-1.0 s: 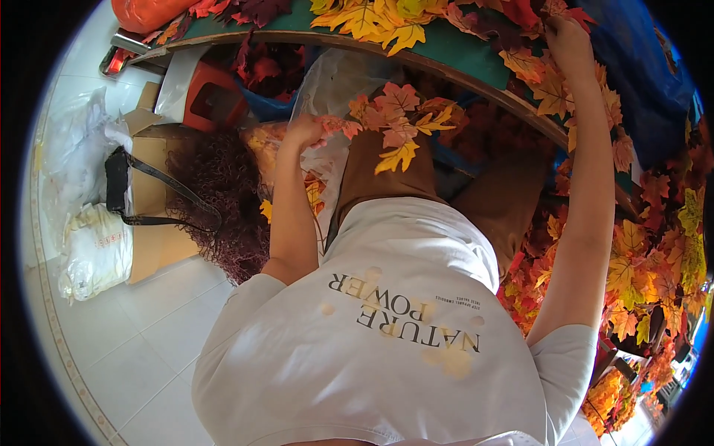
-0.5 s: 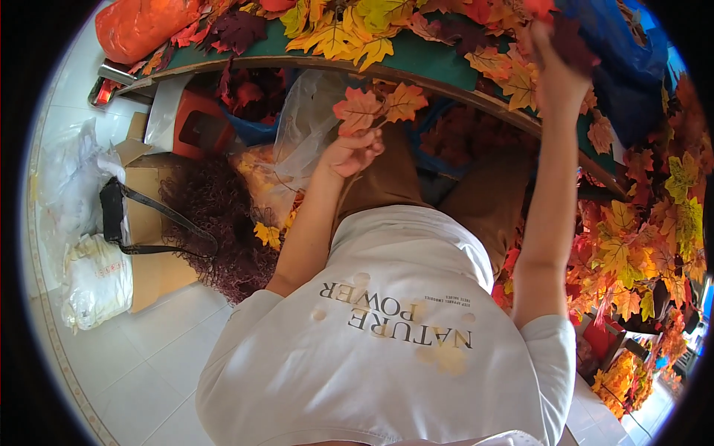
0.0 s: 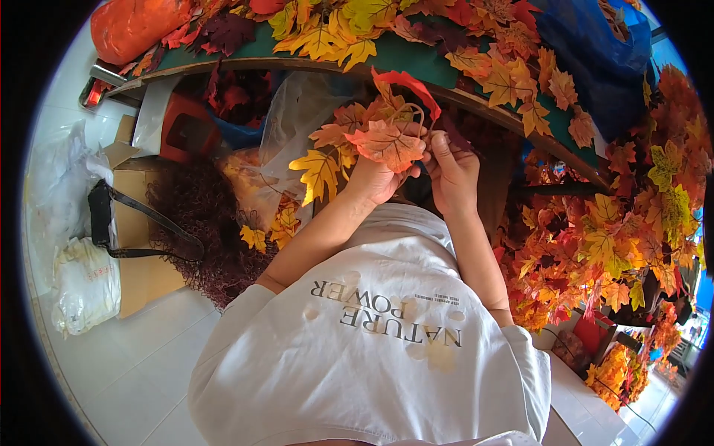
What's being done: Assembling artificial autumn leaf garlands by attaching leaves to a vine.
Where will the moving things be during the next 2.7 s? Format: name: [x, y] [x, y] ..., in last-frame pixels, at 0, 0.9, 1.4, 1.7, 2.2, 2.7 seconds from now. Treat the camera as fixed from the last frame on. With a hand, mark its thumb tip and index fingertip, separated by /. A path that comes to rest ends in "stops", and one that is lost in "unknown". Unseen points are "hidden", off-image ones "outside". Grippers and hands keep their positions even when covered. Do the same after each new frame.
vine garland with orange and yellow leaves: [357, 139] [359, 141] [363, 136] [366, 137] [379, 137] [379, 132]
red and maroon leaf sprig: [433, 109] [437, 115] [435, 118] [439, 122] [451, 129] [451, 126]
left hand: [417, 139]/[418, 129] [421, 148]/[419, 130] [416, 144]/[422, 134] [406, 143]/[411, 125] [425, 159]/[429, 134] [421, 152]/[428, 133]
right hand: [441, 136]/[431, 138] [438, 137]/[430, 139] [433, 140]/[427, 138] [427, 144]/[427, 143] [434, 147]/[433, 148] [428, 145]/[432, 139]

